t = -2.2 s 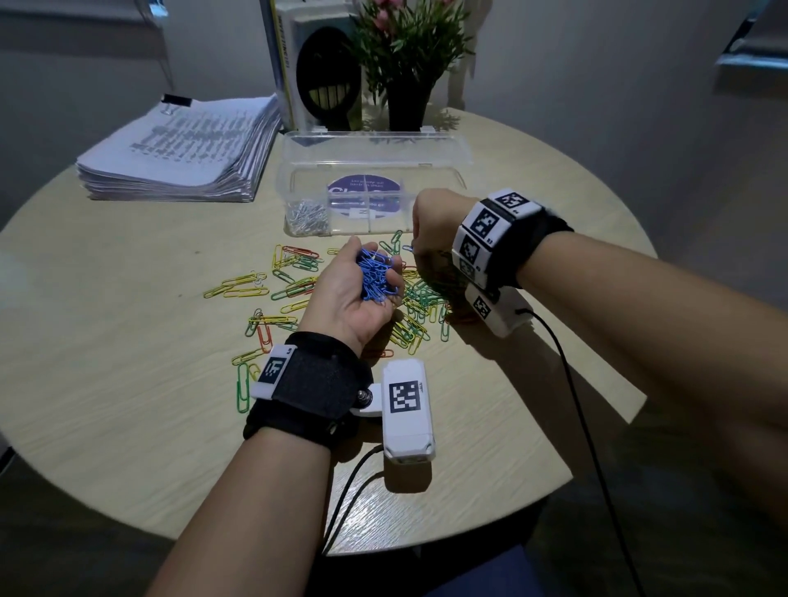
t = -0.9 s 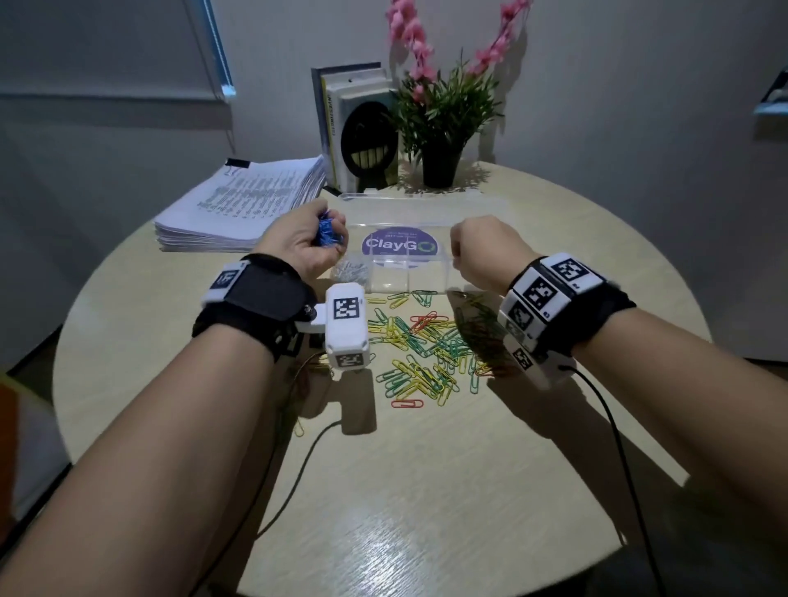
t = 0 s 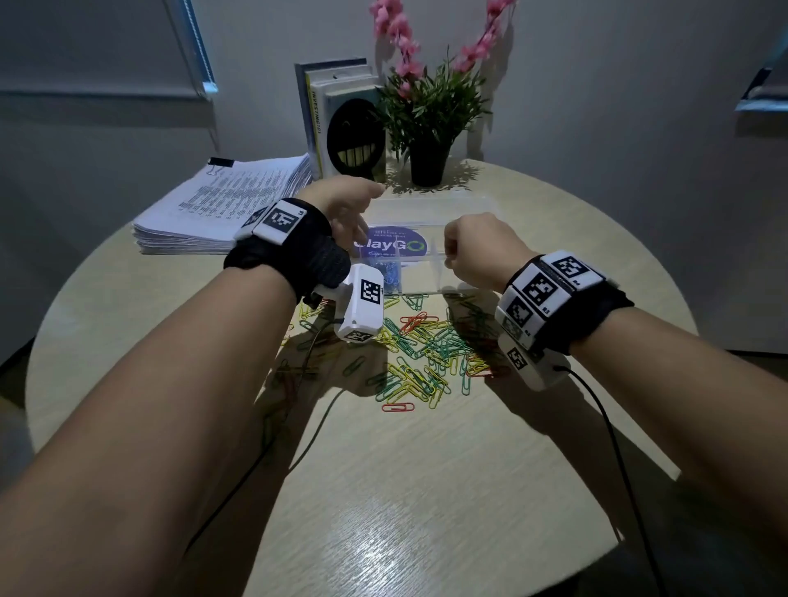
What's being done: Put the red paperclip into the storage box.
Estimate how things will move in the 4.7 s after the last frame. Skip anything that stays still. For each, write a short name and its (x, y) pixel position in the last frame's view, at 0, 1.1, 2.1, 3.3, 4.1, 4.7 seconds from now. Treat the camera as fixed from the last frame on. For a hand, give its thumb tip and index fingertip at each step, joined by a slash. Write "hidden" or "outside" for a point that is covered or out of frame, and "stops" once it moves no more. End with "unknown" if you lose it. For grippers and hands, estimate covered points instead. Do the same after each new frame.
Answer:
bunch of red paperclips: hidden hidden (353, 298) hidden hidden (376, 324)
left hand: (383, 189)/(360, 212) (376, 310)/(376, 311) (356, 286)/(360, 273) (400, 315)/(397, 286) (397, 305)/(406, 295) (395, 300)/(399, 296)
right hand: (455, 256)/(447, 258) (413, 311)/(413, 311) (425, 321)/(427, 322) (469, 326)/(476, 319) (475, 325)/(486, 321) (490, 349)/(491, 343)

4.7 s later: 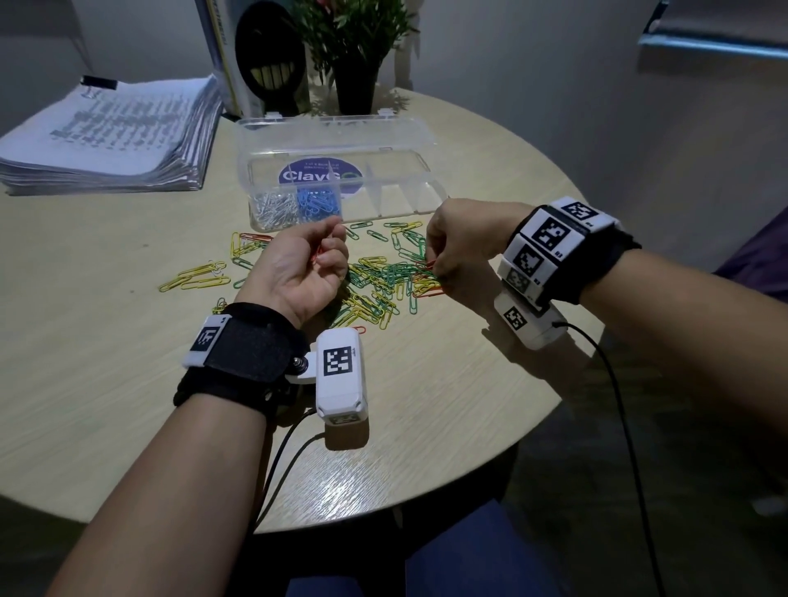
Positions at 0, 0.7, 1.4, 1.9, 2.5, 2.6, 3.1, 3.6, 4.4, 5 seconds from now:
bunch of red paperclips: (318, 254) (341, 253) (336, 254) (335, 254) (336, 253) (335, 252) (333, 252) (338, 254) (238, 241) (219, 243)
left hand: (336, 227)/(340, 221) (330, 221)/(358, 219) (326, 223)/(349, 218) (324, 221)/(349, 216) (323, 221)/(349, 217) (322, 220)/(347, 215) (321, 221)/(346, 216) (329, 222)/(347, 218) (242, 229)/(237, 199) (216, 230)/(213, 206)
right hand: (433, 270)/(434, 265) (378, 214)/(379, 219) (439, 267)/(443, 259) (439, 295)/(432, 287) (436, 283)/(434, 282) (433, 287)/(429, 282) (438, 282)/(427, 280) (387, 245)/(382, 233) (347, 330)/(347, 328) (273, 255)/(268, 257)

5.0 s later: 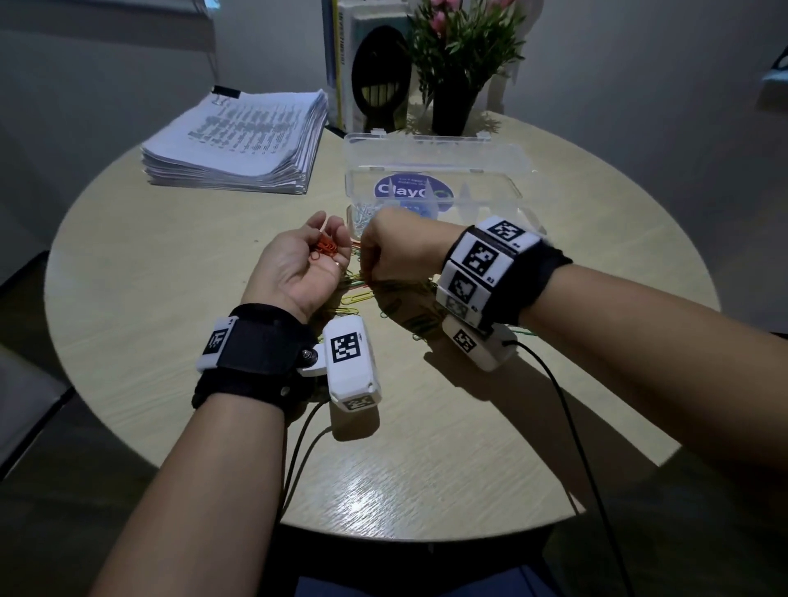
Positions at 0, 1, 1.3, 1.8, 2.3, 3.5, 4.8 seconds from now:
bunch of red paperclips: (325, 246) (329, 247) (326, 249) (263, 249) (253, 251) (256, 253) (307, 257)
left hand: (324, 234)/(326, 213) (306, 217)/(336, 211) (302, 220)/(334, 212) (241, 222)/(257, 216) (232, 224)/(252, 217) (235, 227)/(253, 222) (278, 224)/(314, 223)
right hand: (371, 263)/(364, 265) (342, 225)/(340, 222) (321, 199)/(329, 209) (366, 229)/(373, 235) (375, 227)/(375, 237) (318, 318)/(334, 303) (313, 223)/(310, 218)

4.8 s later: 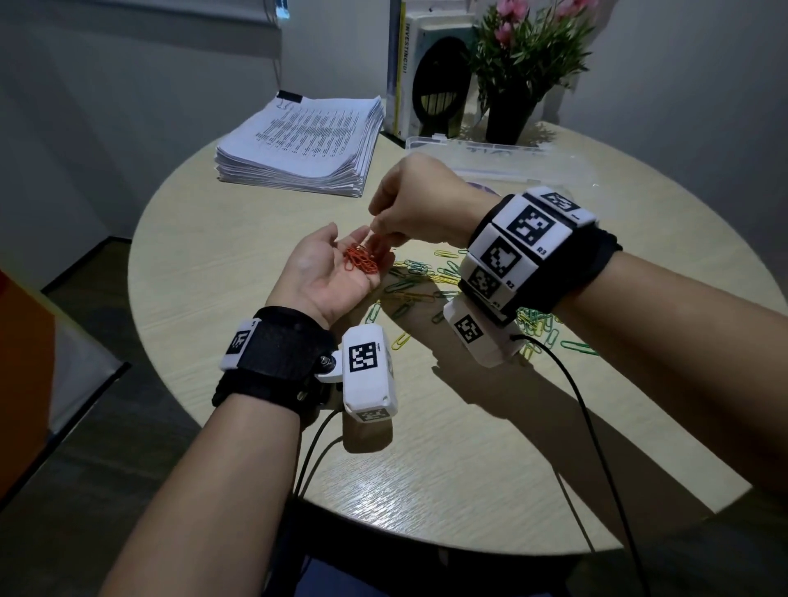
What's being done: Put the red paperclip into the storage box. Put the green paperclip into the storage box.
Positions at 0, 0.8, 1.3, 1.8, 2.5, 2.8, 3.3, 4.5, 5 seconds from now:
bunch of red paperclips: (361, 259) (406, 209) (457, 223) (500, 234) stops
bunch of green paperclips: hidden hidden hidden hidden hidden hidden (473, 260) (448, 254) (448, 254)
left hand: (339, 225)/(373, 225) (414, 180)/(429, 186) unknown
right hand: (374, 226)/(372, 221) (578, 209)/(565, 214) (583, 210)/(563, 218) (583, 210)/(564, 218) (535, 312)/(528, 299) (538, 274)/(543, 273) (528, 244)/(516, 242) (514, 291)/(500, 287) (516, 287)/(516, 284)

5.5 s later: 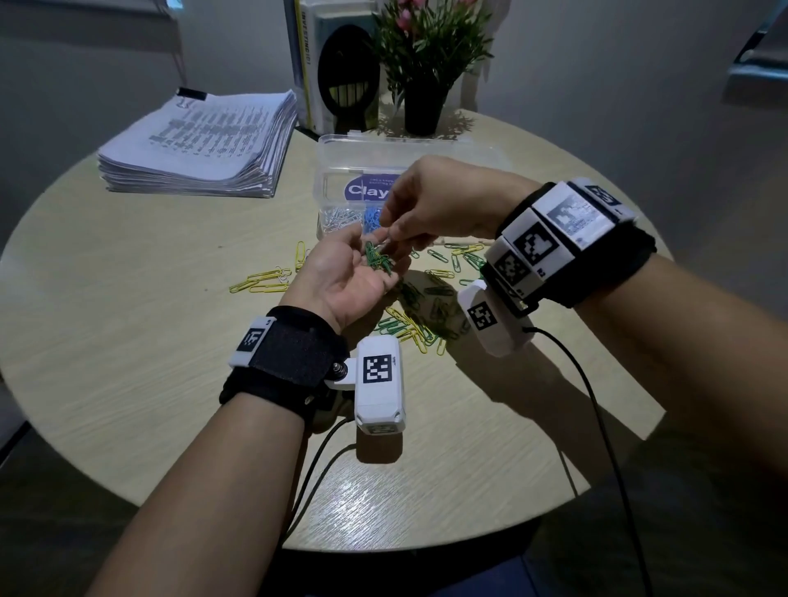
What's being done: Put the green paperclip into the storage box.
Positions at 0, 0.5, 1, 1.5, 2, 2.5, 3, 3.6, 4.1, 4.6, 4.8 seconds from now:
bunch of green paperclips: (378, 259) (365, 255) (366, 257) (370, 260) (369, 260) (370, 259) (375, 260) (368, 259) (359, 255) stops
left hand: (365, 227)/(393, 228) (354, 227)/(382, 227) (355, 226)/(383, 227) (361, 229)/(388, 230) (360, 229)/(388, 230) (362, 228)/(388, 230) (365, 231)/(389, 231) (357, 227)/(387, 228) (348, 224)/(376, 224) stops
right hand: (387, 235)/(384, 232) (429, 290)/(426, 284) (424, 275)/(422, 266) (440, 270)/(435, 270) (444, 282)/(439, 275) (443, 276)/(432, 260) (438, 294)/(432, 289) (436, 309)/(435, 300) (411, 298)/(412, 290) (396, 285)/(412, 274) (403, 292)/(413, 280)

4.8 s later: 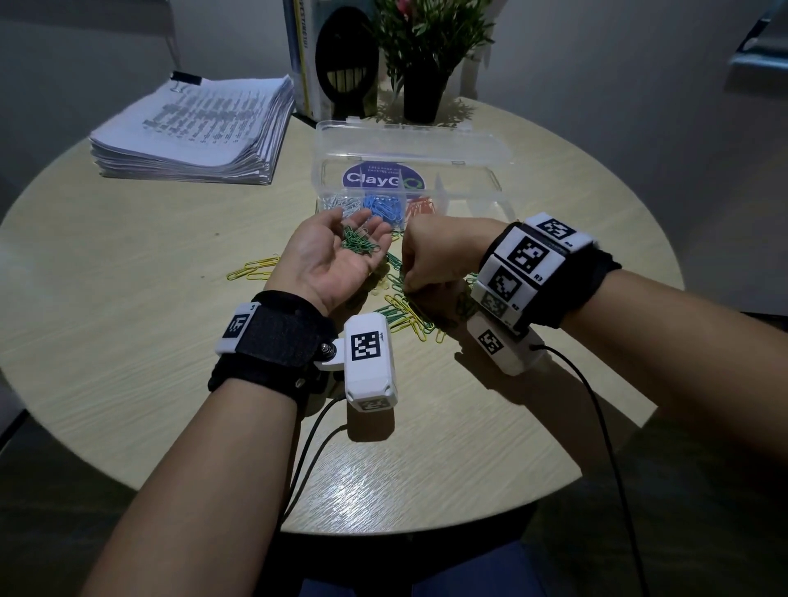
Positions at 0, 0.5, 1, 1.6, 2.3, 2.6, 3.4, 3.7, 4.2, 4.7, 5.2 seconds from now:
bunch of green paperclips: (357, 241) (360, 243) (354, 241) (349, 240) (349, 240) (352, 244) (337, 237) (337, 237) (341, 239) (346, 241) (347, 241)
left hand: (345, 210)/(375, 208) (348, 210)/(376, 211) (339, 212)/(372, 210) (333, 210)/(365, 207) (334, 211)/(366, 208) (339, 210)/(368, 209) (320, 209)/(349, 204) (319, 209)/(348, 204) (323, 209)/(352, 205) (328, 213)/(359, 210) (329, 211)/(362, 209)
right hand: (402, 280)/(412, 268) (408, 249)/(416, 259) (411, 242)/(408, 247) (395, 273)/(395, 260) (401, 282)/(408, 270) (393, 237)/(393, 238) (393, 257)/(403, 245) (389, 272)/(391, 264) (397, 260)/(401, 258) (427, 225)/(422, 228) (422, 229)/(417, 231)

